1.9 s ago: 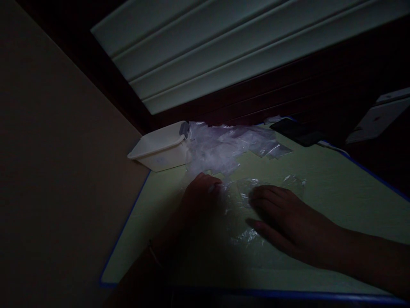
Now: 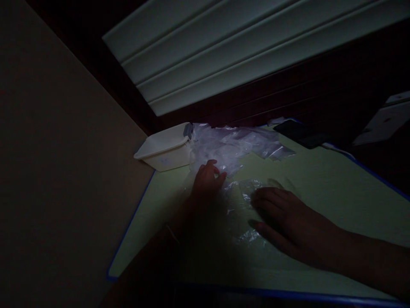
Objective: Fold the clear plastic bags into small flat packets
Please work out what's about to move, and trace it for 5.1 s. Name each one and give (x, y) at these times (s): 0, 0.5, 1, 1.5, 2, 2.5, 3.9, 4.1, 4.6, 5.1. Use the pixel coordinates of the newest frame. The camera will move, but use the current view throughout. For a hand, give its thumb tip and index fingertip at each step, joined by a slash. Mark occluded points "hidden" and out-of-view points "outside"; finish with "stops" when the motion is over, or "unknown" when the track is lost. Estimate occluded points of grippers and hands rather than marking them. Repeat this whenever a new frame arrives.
left hand: (223, 173)/(218, 163) (231, 183)/(232, 169) (243, 199)/(249, 193) (248, 208)/(253, 205) (248, 213)/(256, 207) (228, 194)/(236, 189) (228, 196)/(232, 186) (229, 198)/(236, 188) (219, 190)/(220, 171) (233, 208)/(233, 177)

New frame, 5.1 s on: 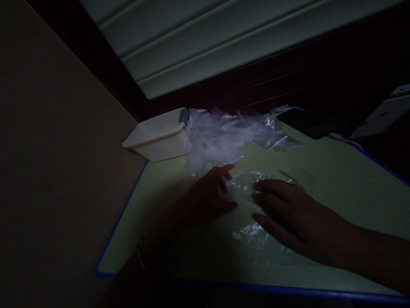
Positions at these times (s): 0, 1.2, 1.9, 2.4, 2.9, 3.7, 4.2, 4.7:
left hand: (233, 200)/(234, 167) (237, 201)/(238, 189) (249, 195)/(246, 195) (250, 194)/(249, 186) (222, 175)/(221, 175) (224, 184)/(226, 183) (224, 200)/(229, 185) (224, 189)/(227, 185)

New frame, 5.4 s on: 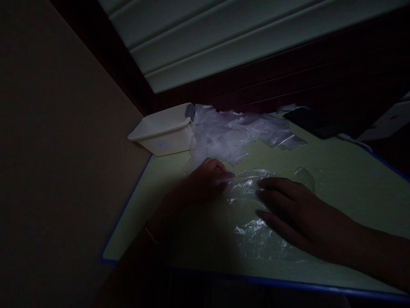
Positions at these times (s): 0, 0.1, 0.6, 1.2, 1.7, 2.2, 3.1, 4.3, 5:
clear plastic bag: (252, 205) (253, 206) (253, 205) (255, 214) (270, 216) (272, 217) (273, 217) (269, 218) (263, 217)
left hand: (226, 186)/(236, 177) (227, 188)/(238, 181) (233, 191)/(244, 180) (250, 203)/(258, 200) (258, 214)/(261, 201) stops
right hand: (267, 217)/(256, 197) (266, 216)/(255, 196) (266, 216)/(256, 197) (268, 214)/(258, 196) (322, 168)/(315, 158) (315, 183)/(322, 188) (306, 176)/(306, 177) (304, 216)/(303, 173) (301, 227)/(297, 185)

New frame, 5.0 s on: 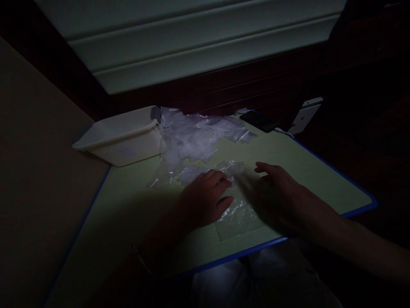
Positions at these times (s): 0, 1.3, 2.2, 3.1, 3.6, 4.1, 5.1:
left hand: (231, 199)/(234, 186) (233, 199)/(232, 188) (227, 195)/(228, 189) (220, 190)/(232, 182) stops
right hand: (263, 199)/(255, 167) (240, 172)/(245, 174) (241, 201)/(232, 186) (247, 209)/(233, 196) (269, 211)/(258, 198) (275, 218)/(263, 219) (263, 210)/(254, 199)

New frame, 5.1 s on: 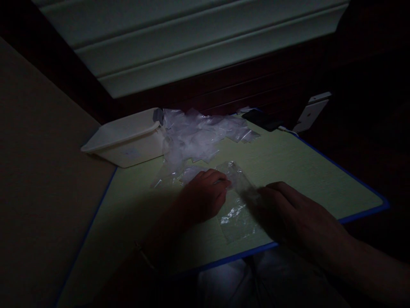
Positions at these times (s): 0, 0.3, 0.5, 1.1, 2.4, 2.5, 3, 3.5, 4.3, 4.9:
left hand: (224, 192)/(232, 187) (225, 193)/(233, 186) (226, 193)/(233, 187) (226, 194)/(235, 185) (229, 195)/(235, 188) (230, 195)/(235, 187) (224, 164)/(225, 159) (227, 164)/(223, 154) (232, 161)/(224, 153) (227, 165)/(230, 162)
right hand: (267, 210)/(257, 200) (277, 203)/(266, 194) (269, 199)/(264, 186) (279, 209)/(258, 189) (248, 193)/(233, 173) (249, 195)/(234, 175) (248, 195)/(234, 176) (249, 196)/(236, 180) stops

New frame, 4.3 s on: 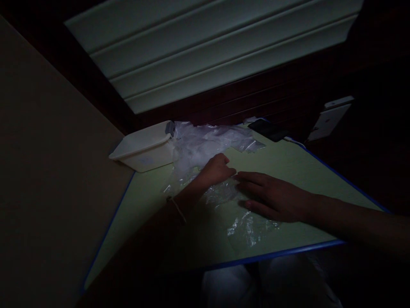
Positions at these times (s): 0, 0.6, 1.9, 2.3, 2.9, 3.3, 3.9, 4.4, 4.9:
left hand: (236, 171)/(229, 163) (229, 175)/(232, 172) (231, 192)/(235, 177) (230, 192)/(234, 176) (231, 194)/(236, 178) (237, 201)/(244, 182) (214, 186)/(220, 184) (219, 194)/(217, 198) (205, 183)/(207, 188)
right hand: (248, 207)/(238, 191) (248, 207)/(237, 191) (251, 200)/(238, 189) (294, 241)/(263, 210) (263, 189)/(252, 186) (247, 167)/(243, 173) (248, 186)/(241, 190) stops

